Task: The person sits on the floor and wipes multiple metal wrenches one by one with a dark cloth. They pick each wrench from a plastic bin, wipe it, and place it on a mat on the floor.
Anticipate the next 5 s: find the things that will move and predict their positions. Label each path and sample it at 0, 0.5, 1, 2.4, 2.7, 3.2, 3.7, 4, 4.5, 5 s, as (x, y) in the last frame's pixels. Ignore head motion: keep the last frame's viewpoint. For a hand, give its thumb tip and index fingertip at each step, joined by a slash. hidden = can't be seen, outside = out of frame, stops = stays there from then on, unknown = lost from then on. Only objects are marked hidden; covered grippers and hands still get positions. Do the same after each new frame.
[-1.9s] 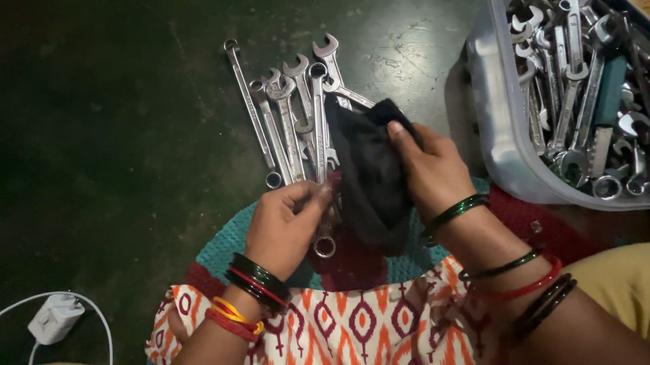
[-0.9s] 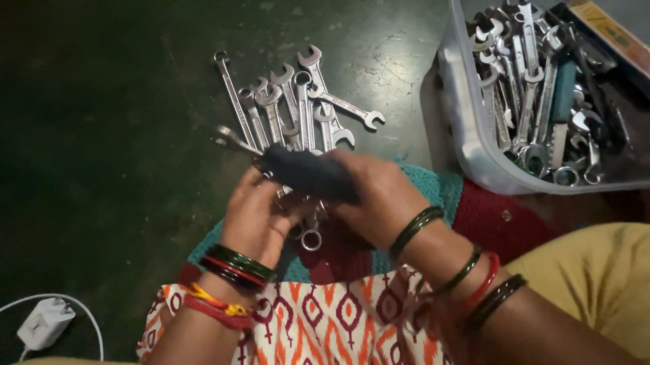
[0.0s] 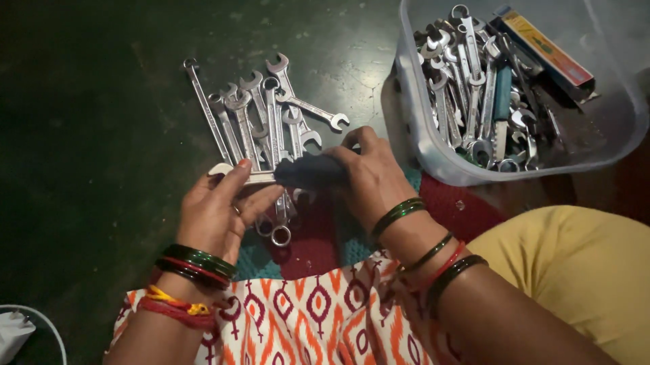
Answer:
dark cloth: (313, 174) (341, 180) (318, 185) (340, 191) (338, 188) (331, 187) (290, 200) (331, 186) (334, 187) (341, 190)
large open-ended steel wrench: (272, 176) (289, 179) (278, 182) (298, 192) (298, 190) (294, 189) (297, 186) (298, 183) (303, 185) (310, 187)
left hand: (241, 166)/(243, 168) (248, 169)/(263, 168) (237, 172)/(248, 176) (234, 167)/(269, 196) (233, 165)/(266, 191) (231, 172)/(261, 195) (252, 180)/(272, 200) (242, 179)/(270, 200) (246, 180)/(273, 203) (253, 180)/(272, 206)
right hand: (335, 185)/(324, 152) (363, 163)/(352, 144) (344, 171)/(321, 155) (339, 172)/(350, 156) (343, 159)/(345, 153) (339, 156)/(348, 150) (321, 189)/(302, 165) (353, 178)/(343, 153) (349, 178)/(342, 153) (360, 174)/(352, 161)

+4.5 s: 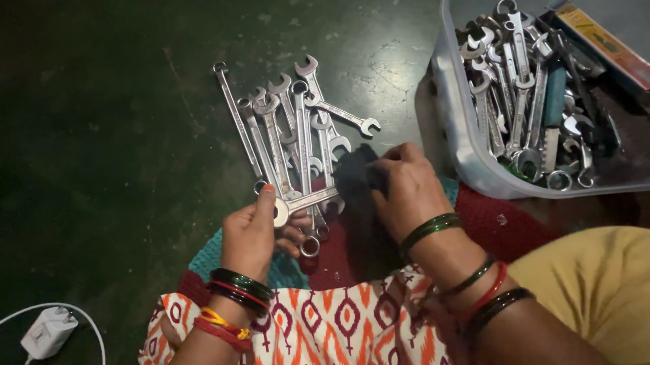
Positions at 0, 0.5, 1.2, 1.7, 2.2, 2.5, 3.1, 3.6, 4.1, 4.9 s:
dark cloth: (361, 198) (367, 200) (337, 216) (362, 206) (343, 206) (319, 204) (325, 229) (328, 231) (322, 220) (329, 211)
large open-ended steel wrench: (327, 194) (334, 196) (309, 205) (329, 199) (323, 208) (333, 202) (333, 203) (335, 203) (336, 200) (336, 191)
left hand: (269, 188)/(296, 211) (276, 187)/(295, 214) (284, 189)/(298, 218) (290, 189)/(301, 217) (297, 190)/(310, 217) (287, 194)/(308, 216) (284, 188)/(306, 217) (290, 186)/(306, 216) (278, 183)/(297, 219) (299, 205)/(294, 166)
right hand: (376, 189)/(369, 162) (387, 184)/(379, 169) (325, 207)/(343, 185) (374, 182)/(376, 165) (357, 204)/(345, 185) (334, 220)/(319, 181) (327, 225)/(323, 207) (330, 230)/(326, 208) (330, 228)/(323, 210) (338, 213)/(331, 189)

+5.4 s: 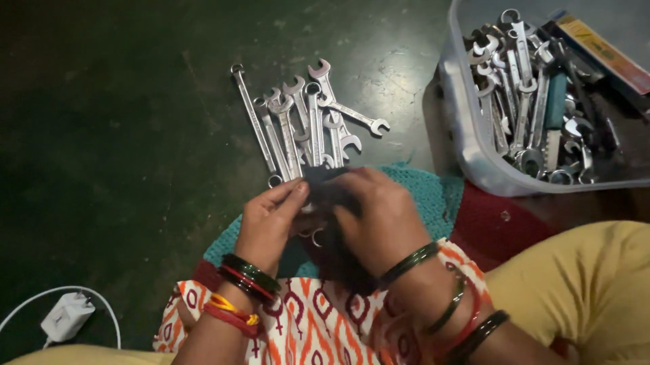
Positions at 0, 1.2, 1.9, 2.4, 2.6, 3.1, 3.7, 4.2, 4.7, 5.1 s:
dark cloth: (333, 213) (398, 211) (355, 211) (366, 215) (389, 218) (347, 219) (366, 220) (357, 234) (360, 229) (343, 208)
large open-ended steel wrench: (315, 206) (349, 198) (332, 196) (339, 193) (349, 190) (320, 202) (328, 190) (303, 182) (295, 200) (296, 192)
left hand: (302, 188)/(314, 182) (302, 191)/(311, 181) (311, 202)/(323, 187) (320, 198)/(322, 186) (316, 197)/(319, 188) (298, 184)/(311, 183) (273, 175)/(294, 182) (284, 171)/(293, 173) (263, 189)/(268, 195) (263, 187)/(270, 186)
right hand: (340, 210)/(338, 187) (398, 191)/(396, 178) (354, 210)/(343, 191) (390, 202)/(369, 183) (414, 193)/(393, 176) (366, 202)/(340, 184) (374, 199)/(361, 185) (361, 207)/(352, 176) (354, 202)/(355, 179) (359, 175)/(362, 157)

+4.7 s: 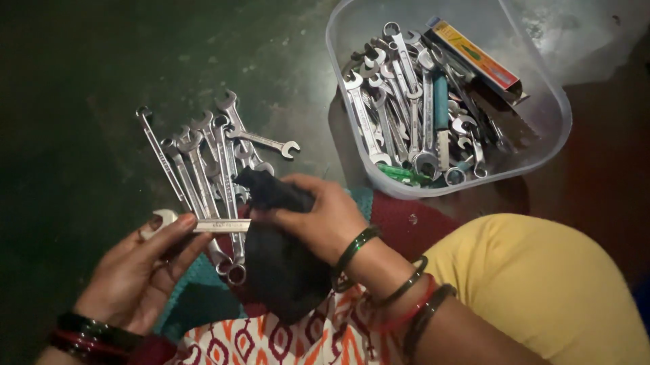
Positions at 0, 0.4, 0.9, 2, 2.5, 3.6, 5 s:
dark cloth: (279, 243) (270, 225) (270, 223) (290, 189) (254, 195) (404, 118) (404, 100)
large open-ended steel wrench: (218, 225) (218, 217) (219, 217) (207, 192) (227, 197) (274, 176) (274, 176)
left hand: (179, 220)/(187, 224) (178, 217)/(188, 216) (178, 216)/(194, 215) (142, 213)/(168, 213) (218, 227)/(214, 223) (387, 129)/(381, 116) (389, 115)/(366, 104)
right hand: (268, 218)/(271, 195) (279, 191)/(283, 173) (273, 191)/(280, 168) (302, 151)/(308, 133) (265, 198)/(261, 170) (426, 117)/(431, 84) (406, 114)/(413, 93)

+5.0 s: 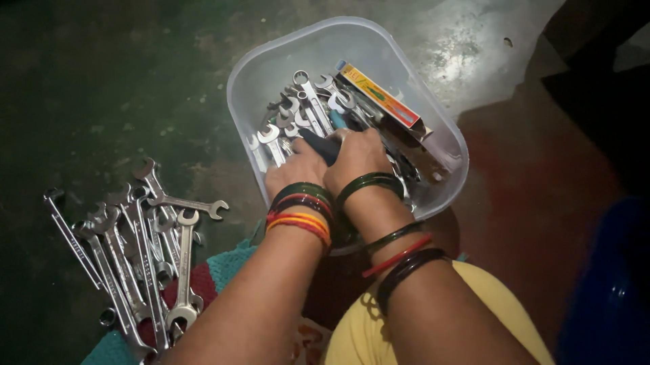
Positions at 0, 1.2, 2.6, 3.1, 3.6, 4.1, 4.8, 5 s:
dark cloth: (325, 147) (316, 128) outside (127, 320) (166, 309) (151, 342) (145, 346) (171, 296)
small steel wrench: hidden hidden (159, 345) (177, 319) (178, 326) (182, 332) (177, 319) (176, 314)
left hand: (317, 159)/(295, 149) (304, 147)/(293, 144) (159, 329)/(164, 327) (163, 311)/(173, 288) (179, 320)/(182, 311) (172, 318)/(173, 318) (167, 308)/(165, 290) (156, 328)/(163, 309)
right hand: (328, 161)/(334, 137) (333, 154)/(344, 119) outside/(126, 360) (162, 334)/(142, 313) (195, 317)/(156, 299) (168, 342)/(157, 324) (182, 352)/(154, 323) (208, 295)/(183, 269)

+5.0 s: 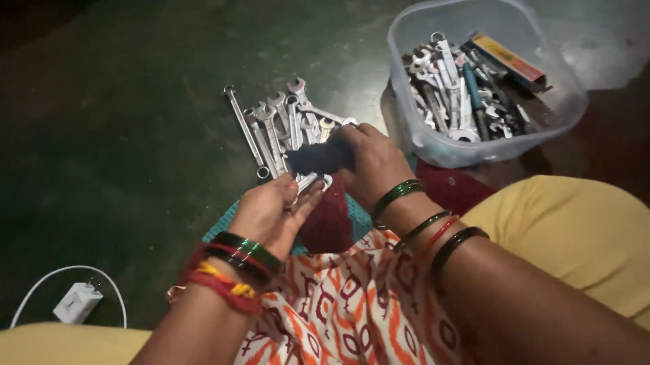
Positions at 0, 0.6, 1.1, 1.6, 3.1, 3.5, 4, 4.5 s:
dark cloth: (321, 158) (311, 169) (290, 171) (278, 176) (324, 171) (322, 170) (310, 169) (309, 138)
small steel wrench: (308, 182) (293, 191) (279, 194) (266, 197) (298, 175) (299, 180) (295, 188) (292, 170)
left hand: (293, 188)/(300, 177) (282, 196)/(288, 181) (275, 193)/(281, 176) (286, 192)/(283, 168) (277, 171)/(278, 154) (274, 173)/(276, 153) (285, 178)/(293, 179) (281, 164)/(293, 160)
right hand: (345, 167)/(337, 138) (326, 181)/(317, 154) (305, 191)/(297, 163) (302, 203)/(291, 174) (340, 184)/(329, 160) (334, 180)/(331, 161) (327, 181)/(320, 159) (334, 163)/(305, 129)

